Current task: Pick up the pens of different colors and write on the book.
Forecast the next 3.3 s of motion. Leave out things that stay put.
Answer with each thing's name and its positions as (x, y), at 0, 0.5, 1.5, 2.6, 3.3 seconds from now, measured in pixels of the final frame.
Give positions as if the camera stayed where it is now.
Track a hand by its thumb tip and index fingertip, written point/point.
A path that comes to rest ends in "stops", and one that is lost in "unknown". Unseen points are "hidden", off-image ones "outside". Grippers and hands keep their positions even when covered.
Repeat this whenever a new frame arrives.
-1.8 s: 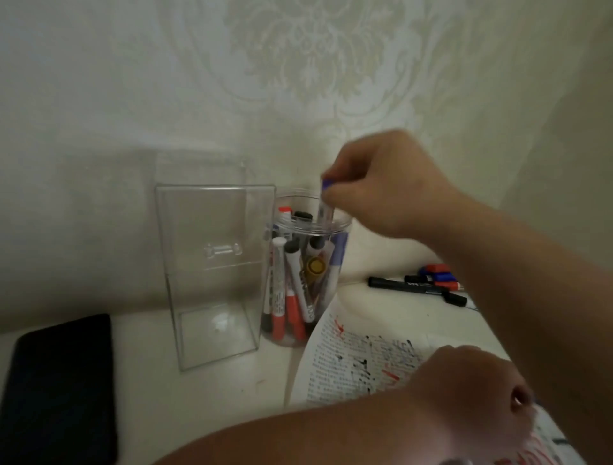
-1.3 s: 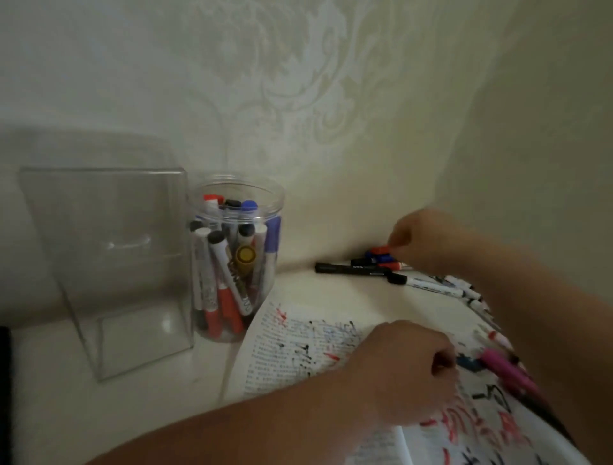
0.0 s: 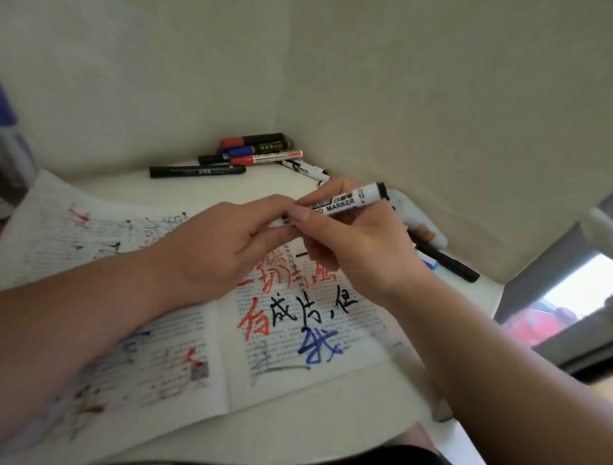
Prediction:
white board marker with black cap: (333, 205) (407, 279) (414, 291) (427, 269) (425, 247)
left hand: (301, 222)/(315, 219) (268, 240)/(296, 219) (297, 264)/(299, 248) (295, 256)/(301, 236) (288, 267)/(310, 229)
right hand: (295, 210)/(303, 210) (364, 306)/(363, 291) (370, 322)/(372, 317) (371, 291)/(376, 294) (366, 274)/(377, 262)

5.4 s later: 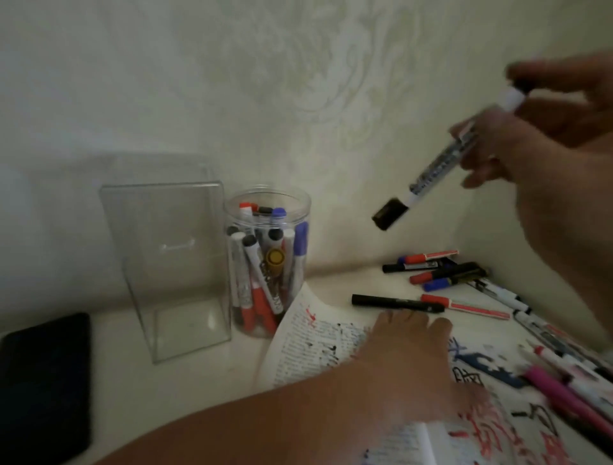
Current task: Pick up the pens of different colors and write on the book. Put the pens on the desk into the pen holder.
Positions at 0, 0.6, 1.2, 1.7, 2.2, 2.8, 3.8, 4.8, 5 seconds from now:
white board marker with black cap: (450, 158) (293, 198) (296, 204) stops
red whiteboard marker: (465, 308) (465, 308) (465, 308) (465, 308) (465, 308) (465, 308) (465, 308) (449, 283) (459, 281)
open book: (420, 433) (420, 433) (420, 433) (420, 433) (415, 431) (437, 436) (400, 424) (421, 419) (421, 419)
bunch of pink, red and white markers: (570, 395) (570, 395) (570, 395) (590, 392) outside (597, 399) outside stops
left hand: (486, 386)/(445, 320) (489, 385)/(450, 326) (450, 328)/(450, 315) (441, 323)/(443, 321) (444, 322)/(445, 325) (390, 234)/(430, 288) outside/(507, 233) (458, 326)/(451, 318) (452, 302)/(436, 267)
right hand: (485, 78)/(484, 77) (284, 161)/(284, 180) (528, 335)/(527, 339) (577, 404)/(569, 368) (603, 392)/(595, 352) (580, 396)/(568, 360) (415, 458)/(393, 395) (464, 292)/(455, 287) (458, 282)/(454, 283)

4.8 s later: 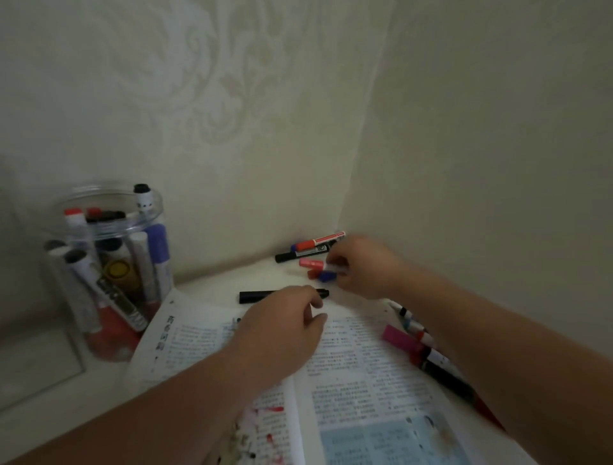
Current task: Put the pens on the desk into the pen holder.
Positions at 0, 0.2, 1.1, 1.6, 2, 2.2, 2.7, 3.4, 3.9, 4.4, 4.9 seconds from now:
red whiteboard marker: (328, 267) (328, 265) (339, 266) (369, 269) (354, 288) (347, 291) (343, 285) (344, 290) (345, 295) (346, 299) (347, 300)
left hand: (329, 306)/(325, 300) (322, 286)/(308, 255) (315, 285)/(323, 287) (323, 289)/(304, 276) (323, 355)/(292, 298) (323, 343)/(294, 298) (321, 343)/(295, 299) (327, 361)/(299, 300) stops
right hand: (341, 273)/(335, 269) (329, 266)/(326, 267) (316, 275)/(321, 283) (355, 258)/(354, 274) (327, 299)/(328, 297) (320, 299)/(313, 297) (319, 297)/(322, 310) (317, 307)/(324, 316) (317, 311)/(316, 318) (313, 318)/(315, 328) (317, 317)/(317, 327)

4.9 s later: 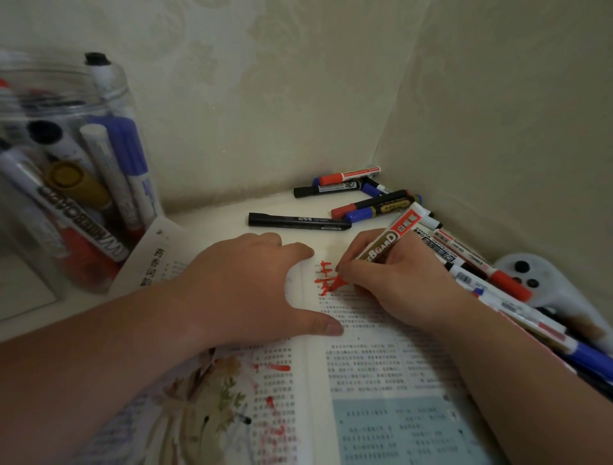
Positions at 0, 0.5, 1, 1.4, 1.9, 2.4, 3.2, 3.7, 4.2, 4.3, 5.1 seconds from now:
red whiteboard marker: (381, 245) (384, 243) (426, 212) (420, 217) (366, 261) (344, 261) outside (40, 36) (114, 191) stops
all-black marker: (299, 222) (299, 222) (299, 222) (299, 222) (299, 222) (299, 222) (299, 222) (299, 222) (299, 222) (299, 222) (359, 231)
left hand: (352, 323)/(320, 242) (354, 327)/(322, 239) (343, 274)/(348, 215) (373, 295)/(365, 206) (367, 308)/(367, 216) (354, 316)/(362, 254) (323, 260)/(301, 278) (324, 262)/(309, 274) (316, 259)/(304, 272) (324, 263)/(309, 278) (329, 238)/(335, 227)
right hand: (339, 263)/(339, 275) (338, 264)/(341, 278) (377, 217)/(392, 222) (377, 226)/(386, 238) (361, 223)/(370, 198) (347, 234)/(353, 188) outside outside outside (238, 56)/(226, 53) (350, 234)/(336, 218)

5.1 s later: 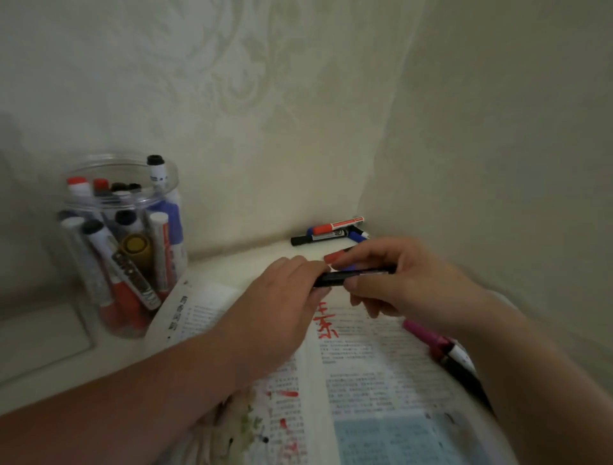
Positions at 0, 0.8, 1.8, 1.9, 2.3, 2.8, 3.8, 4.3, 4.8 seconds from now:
all-black marker: (350, 276) (396, 283) (382, 284) (385, 280) (390, 282) (392, 284) (396, 282) (396, 280) (417, 275)
left hand: (326, 283)/(330, 273) (358, 378)/(337, 272) (356, 360)/(330, 291) (356, 361)/(329, 290) (356, 362)/(329, 291) (357, 362)/(328, 291) (359, 362)/(332, 289) (337, 327)/(336, 260) (363, 346)/(367, 277)
right hand: (343, 279)/(331, 268) (366, 285)/(362, 281) (351, 298)/(353, 305) (358, 296)/(361, 303) (360, 293)/(360, 303) (361, 301)/(363, 310) (370, 301)/(378, 309) (358, 289)/(364, 307) (381, 280)/(389, 293)

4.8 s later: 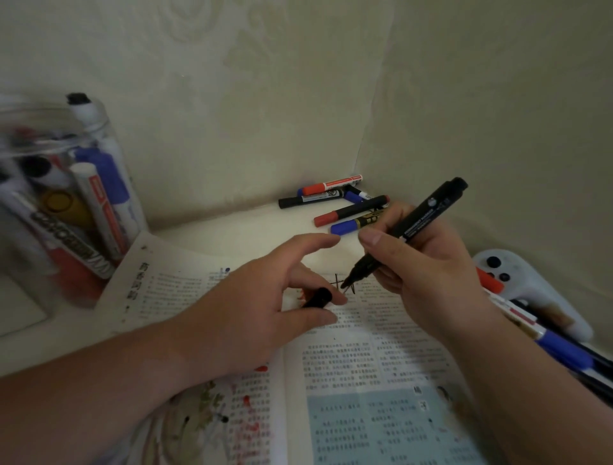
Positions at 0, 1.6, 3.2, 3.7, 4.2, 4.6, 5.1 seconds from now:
all-black marker: (406, 230) hidden (37, 95) (473, 50) (461, 144) hidden hidden
clear round pen holder jar: (62, 206) (62, 206) (73, 204) (304, 175) (309, 210) (312, 213) (317, 222)
left hand: (342, 313)/(347, 234) (325, 317)/(319, 226) unknown

